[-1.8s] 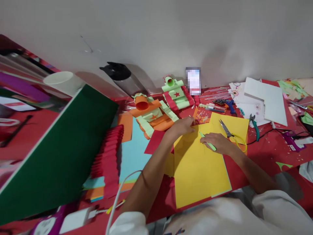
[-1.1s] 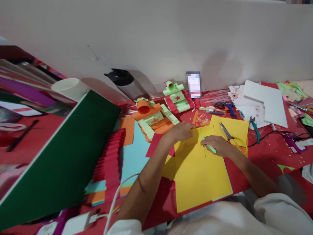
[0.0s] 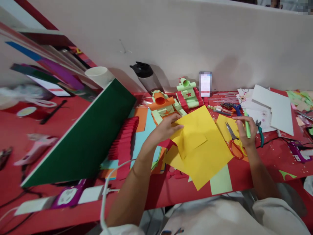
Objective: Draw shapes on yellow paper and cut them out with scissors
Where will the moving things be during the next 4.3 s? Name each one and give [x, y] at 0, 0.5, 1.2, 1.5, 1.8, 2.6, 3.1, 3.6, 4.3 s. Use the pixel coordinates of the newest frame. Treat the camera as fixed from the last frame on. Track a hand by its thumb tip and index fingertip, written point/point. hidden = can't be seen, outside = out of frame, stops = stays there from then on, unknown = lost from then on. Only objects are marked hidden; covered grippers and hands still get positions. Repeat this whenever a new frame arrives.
large yellow paper sheet: [202, 146] [203, 122] [207, 129] stops
light green craft knife: [247, 127] [235, 136] [209, 146] stops
left hand: [186, 125]/[183, 122] [178, 120]/[175, 116] [187, 133]/[184, 129] [186, 133]/[184, 127] [187, 133]/[184, 127] [187, 132]/[183, 127] [188, 132]/[183, 128] stops
right hand: [239, 121]/[236, 119] [220, 137]/[218, 132] [204, 148]/[201, 146] [204, 148]/[201, 148] [204, 149]/[201, 148] [205, 148]/[201, 145] [205, 148]/[201, 146] [204, 149]/[200, 146] [202, 149]/[199, 146]

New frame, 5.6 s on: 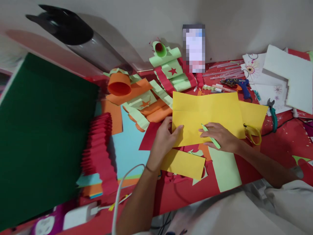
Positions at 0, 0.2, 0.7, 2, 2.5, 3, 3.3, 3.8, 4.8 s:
left hand: [185, 125]/[179, 120] [187, 128]/[182, 118] [188, 129]/[183, 119] [185, 127]/[182, 118] [183, 123]/[182, 119] [183, 123]/[183, 118] [183, 123]/[183, 118] [179, 117]/[177, 123] [180, 120]/[181, 121]

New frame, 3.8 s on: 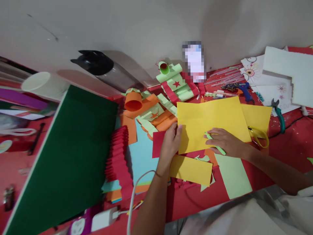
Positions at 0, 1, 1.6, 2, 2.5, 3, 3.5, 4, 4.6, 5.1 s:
light green craft knife: [216, 144] [219, 142] [220, 144] [222, 138] [218, 137] [218, 134] [226, 117] [223, 121] stops
left hand: [184, 124]/[183, 130] [185, 127]/[187, 127] [184, 127]/[186, 127] [185, 131]/[186, 130] [185, 133]/[183, 135] [199, 142]/[205, 141] [206, 138]/[210, 133] [209, 137]/[211, 129] stops
right hand: [211, 147]/[205, 146] [215, 146]/[208, 143] [216, 146]/[210, 145] [218, 139]/[211, 138] [215, 137]/[209, 136] [213, 136]/[209, 135] [217, 116]/[213, 116] [215, 123]/[215, 121] [215, 123]/[214, 122] [216, 126]/[215, 125]

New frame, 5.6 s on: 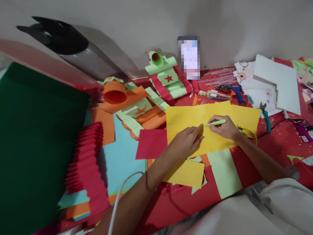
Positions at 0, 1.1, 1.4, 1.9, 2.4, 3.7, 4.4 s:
light green craft knife: [216, 123] [217, 125] [217, 127] [217, 128] [217, 132] [218, 138] [218, 140]
right hand: [210, 126]/[208, 125] [210, 130]/[209, 129] [212, 132]/[209, 132] [212, 134]/[210, 134] [213, 138]/[211, 138] [215, 145]/[212, 146] [215, 148]/[212, 148]

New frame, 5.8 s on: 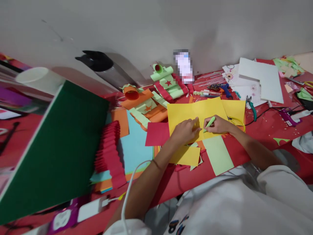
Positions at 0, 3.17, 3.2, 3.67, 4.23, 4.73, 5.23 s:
large yellow paper sheet: [197, 120] [202, 133] stops
light green craft knife: [210, 123] [216, 99] [220, 98] [209, 114] [209, 113] [208, 114] [206, 116]
left hand: [199, 128]/[197, 119] [173, 121]/[174, 115] [172, 121]/[173, 115] [179, 123]/[178, 115] [185, 132]/[191, 129] [185, 148]/[180, 145] [183, 133]/[182, 133]
right hand: [207, 130]/[205, 131] [212, 105]/[210, 101] [215, 102]/[212, 99] [204, 117]/[202, 115] [201, 113]/[196, 112] [199, 117]/[202, 115] [200, 115]/[202, 116]

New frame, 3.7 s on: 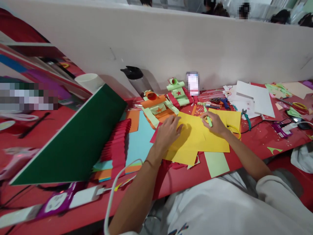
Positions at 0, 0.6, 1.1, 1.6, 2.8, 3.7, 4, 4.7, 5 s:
light green craft knife: [208, 119] [208, 118] [208, 120] [206, 120] [200, 128] hidden hidden hidden hidden
left hand: [182, 126]/[182, 120] [186, 135]/[192, 133] [185, 148]/[180, 146] [185, 135]/[183, 136] [193, 128]/[192, 131] [179, 130]/[178, 123] [179, 129]/[180, 125] [184, 128]/[184, 126] [183, 128]/[183, 128]
right hand: [204, 121]/[202, 120] [202, 117]/[197, 118] [200, 120]/[203, 121] [201, 118]/[203, 121] [195, 130]/[197, 128] [205, 124]/[203, 119] [205, 126]/[203, 120] [206, 123]/[203, 116] [210, 113]/[207, 113]

